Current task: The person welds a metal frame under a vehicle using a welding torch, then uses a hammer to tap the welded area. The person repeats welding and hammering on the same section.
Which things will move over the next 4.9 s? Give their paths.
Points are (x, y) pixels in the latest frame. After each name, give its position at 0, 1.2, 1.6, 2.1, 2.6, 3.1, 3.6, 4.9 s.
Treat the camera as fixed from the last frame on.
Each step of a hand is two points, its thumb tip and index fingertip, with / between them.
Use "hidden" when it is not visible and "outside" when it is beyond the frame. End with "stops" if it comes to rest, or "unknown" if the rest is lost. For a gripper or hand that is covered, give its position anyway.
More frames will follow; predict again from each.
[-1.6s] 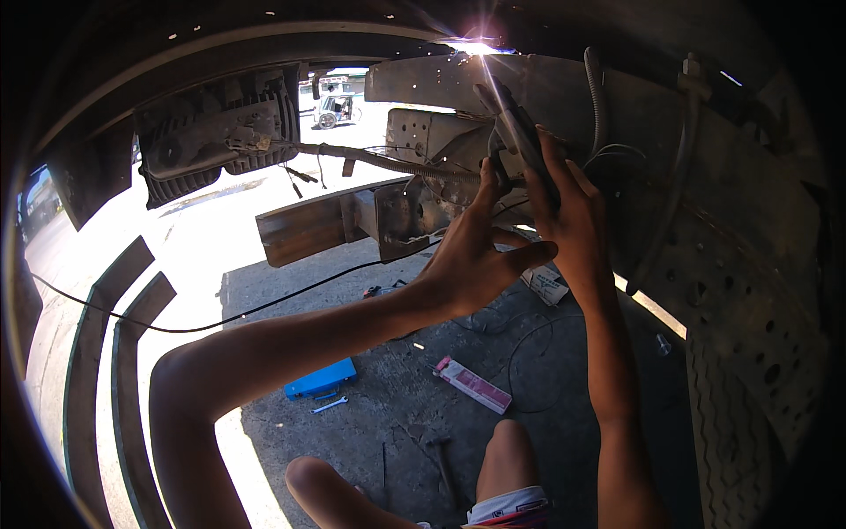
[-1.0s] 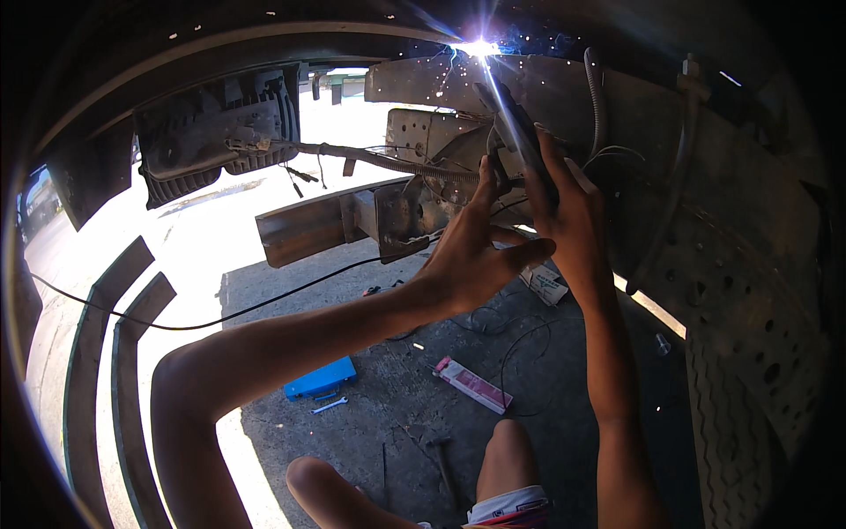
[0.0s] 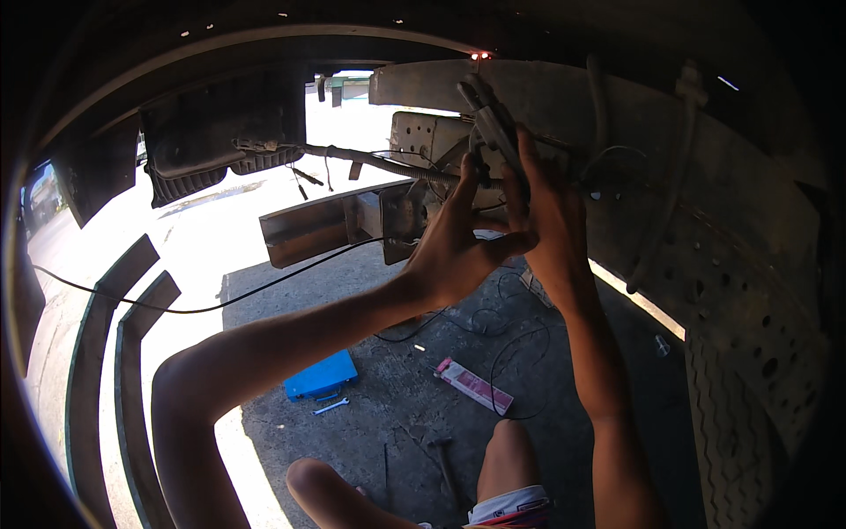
left hand: (531, 243)/(463, 154) (530, 238)/(471, 157) (534, 231)/(491, 152) (534, 256)/(462, 171) (545, 240)/(470, 164) (540, 237)/(471, 158) (538, 234)/(474, 153) (542, 242)/(462, 161)

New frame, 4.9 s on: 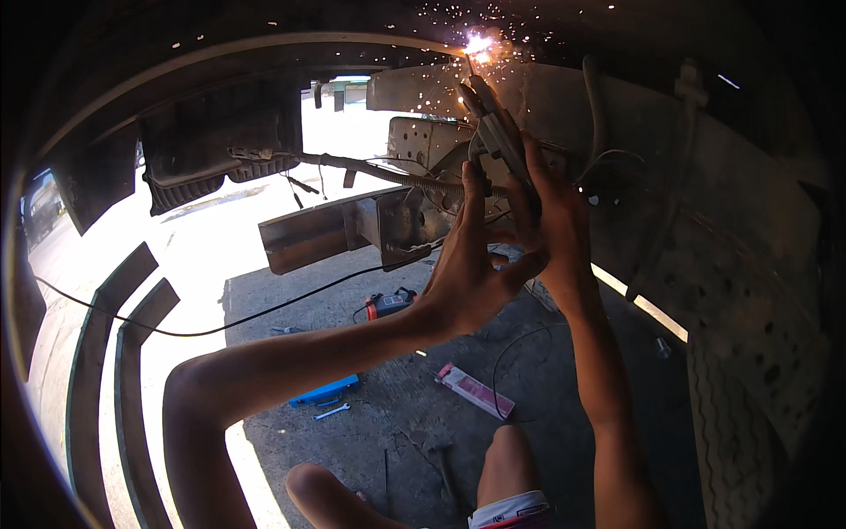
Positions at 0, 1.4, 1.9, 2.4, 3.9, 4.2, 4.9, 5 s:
black welding electrode holder: (498, 134) (497, 124) (495, 121) (493, 121) (552, 421) (525, 457) (537, 453) (539, 453)
left hand: (540, 251)/(458, 168) (531, 234)/(459, 167) stops
right hand: (514, 189)/(524, 133) (509, 169)/(526, 123) (504, 173)/(523, 119) (507, 178)/(522, 111) (548, 443)/(560, 431) (522, 467)/(532, 453) (501, 506)/(502, 496) (506, 497)/(509, 487)

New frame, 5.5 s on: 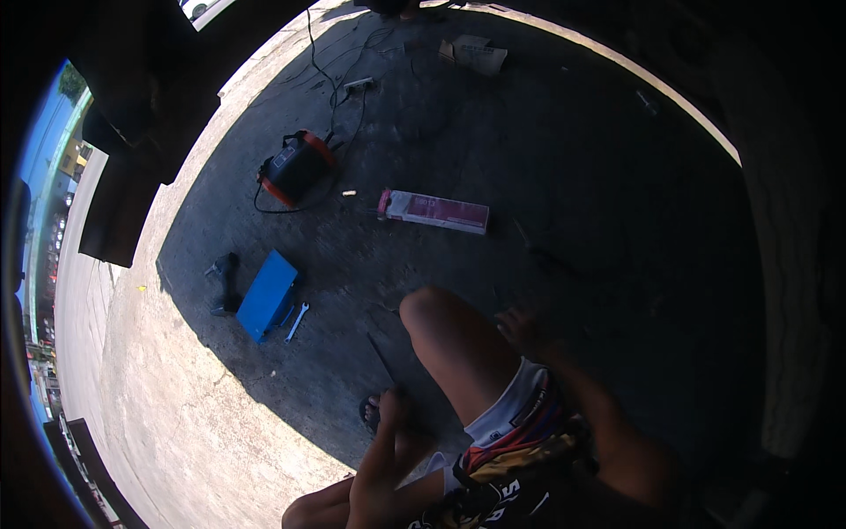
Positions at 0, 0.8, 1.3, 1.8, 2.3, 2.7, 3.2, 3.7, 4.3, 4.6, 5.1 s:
wooden-handled hammer: hidden hidden (503, 251) (488, 304) (571, 260) (730, 156) hidden hidden hidden hidden hidden
long black-handled screwdriver: (391, 374) (354, 313) (302, 342) hidden hidden hidden hidden hidden hidden hidden hidden
left hand: (408, 397)/(402, 389) (352, 302)/(362, 297) (485, 396)/(376, 277) unknown
right hand: (502, 329)/(501, 312) (482, 320)/(483, 311) (507, 277)/(516, 262) (474, 328)/(470, 298) (530, 389)/(509, 293) (652, 441)/(597, 182) unknown

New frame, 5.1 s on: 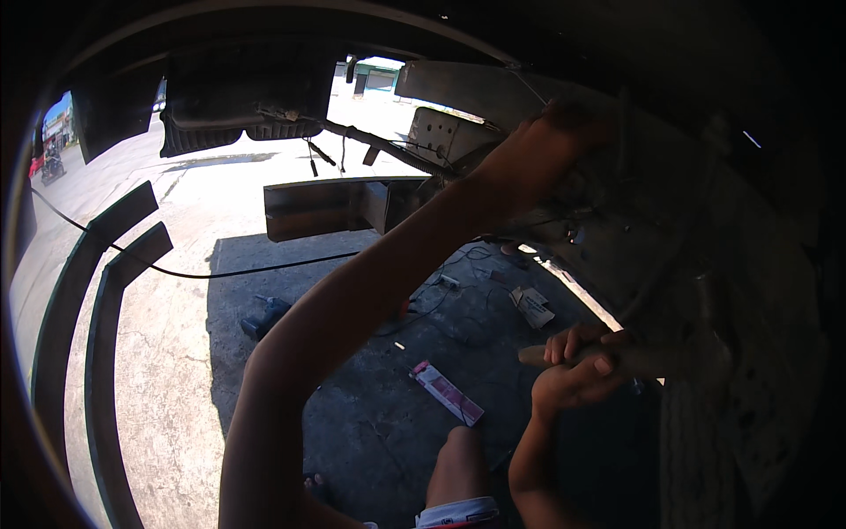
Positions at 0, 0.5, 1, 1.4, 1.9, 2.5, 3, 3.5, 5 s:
wooden-handled hammer: (648, 360) (607, 339) (613, 360) (620, 337) (584, 341) (604, 326) (625, 270) (621, 262) (592, 297)
long black-handled screwdriver: (566, 130) (561, 129) (519, 123) (538, 140) (533, 144) (533, 124) (556, 105) (555, 105) (549, 133)
left hand: (554, 159)/(604, 128) (564, 170)/(587, 140) (524, 158)/(548, 125) (558, 180)/(562, 152) (552, 178)/(558, 154) (544, 159)/(556, 125) (572, 136)/(574, 109) (571, 136)/(577, 110) (568, 166)/(571, 140)
right hand: (601, 360)/(598, 328) (558, 351)/(564, 327) (567, 343)/(565, 326) (572, 341)/(568, 321) (535, 353)/(552, 328) (555, 348)/(574, 325) (588, 315)/(620, 287) (577, 291)/(595, 281) (553, 329)/(565, 333)

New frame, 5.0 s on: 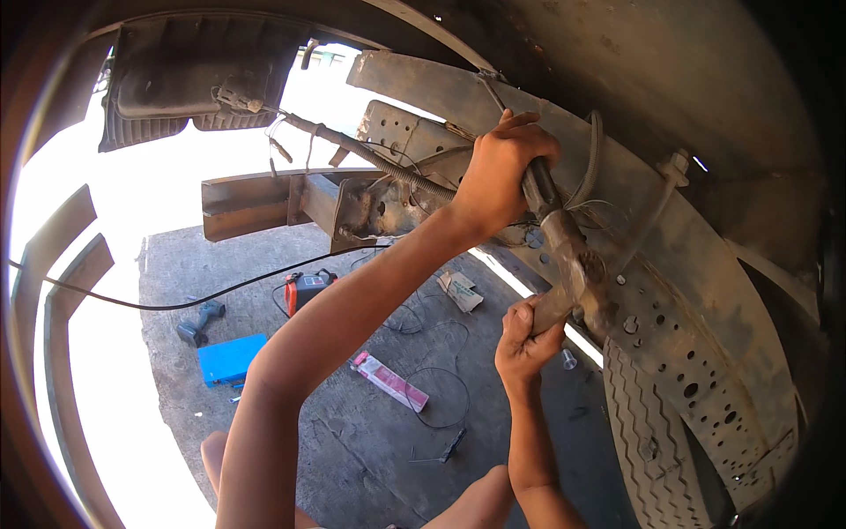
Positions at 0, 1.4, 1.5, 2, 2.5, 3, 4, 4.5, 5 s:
wooden-handled hammer: (559, 300) (596, 365) (596, 365) (588, 303) (621, 354) (587, 273) (594, 316) (604, 356) (628, 386)
long black-handled screwdriver: (525, 149) (528, 159) (532, 158) (540, 151) (533, 153) (543, 139) (550, 144) (531, 153) (542, 154)
left hand: (538, 181)/(545, 159) (544, 184)/(546, 168) (547, 183)/(548, 168) (552, 174)/(557, 156) (550, 180)/(552, 160) (547, 159)/(560, 142) (550, 168)/(564, 151) (539, 181)/(546, 167) (548, 175)/(557, 164)
right hand: (528, 329)/(534, 330) (550, 365)/(547, 361) (552, 367)/(548, 360) (547, 305)/(544, 306) (580, 354)/(566, 347) (549, 289)/(545, 291) (544, 308)/(544, 303) (559, 356)/(551, 354) (594, 373)/(587, 341)

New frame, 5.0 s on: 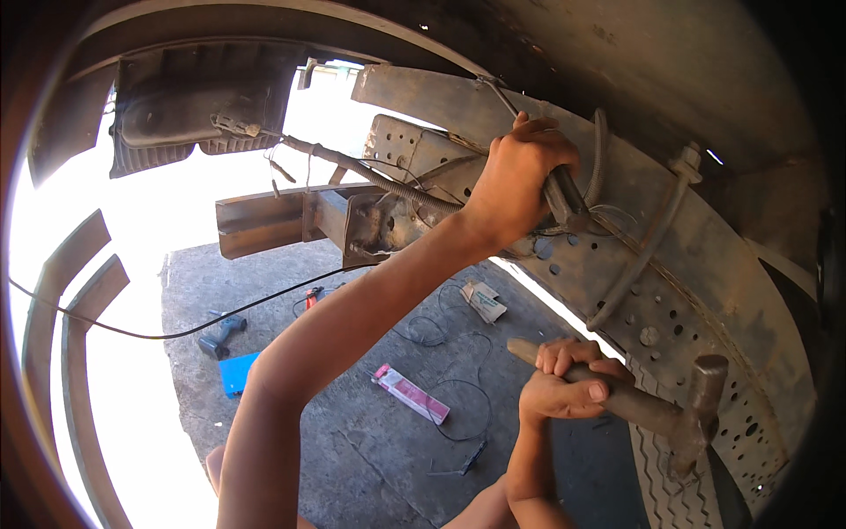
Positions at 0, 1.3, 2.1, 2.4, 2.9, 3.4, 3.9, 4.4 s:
wooden-handled hammer: (638, 406) (613, 385) (613, 385) (609, 394) (612, 407) (619, 372) (583, 325) (623, 376)
long black-handled screwdriver: (545, 159) (539, 174) (537, 183) (539, 180) (542, 177) (539, 172) (545, 171) (537, 174)
left hand: (553, 181)/(560, 169) (564, 189)/(571, 176) (566, 186)/(577, 171) (567, 184)/(580, 170) (567, 177)/(580, 163) (566, 180)/(575, 160) (545, 159)/(563, 145) (550, 174)/(571, 162)
right hand: (601, 393)/(596, 358) (568, 379)/(562, 372) (567, 381)/(567, 369) (564, 388)/(564, 374) (573, 392)/(565, 367) (579, 371)/(565, 368) (565, 335)/(553, 331) (585, 377)/(565, 370)

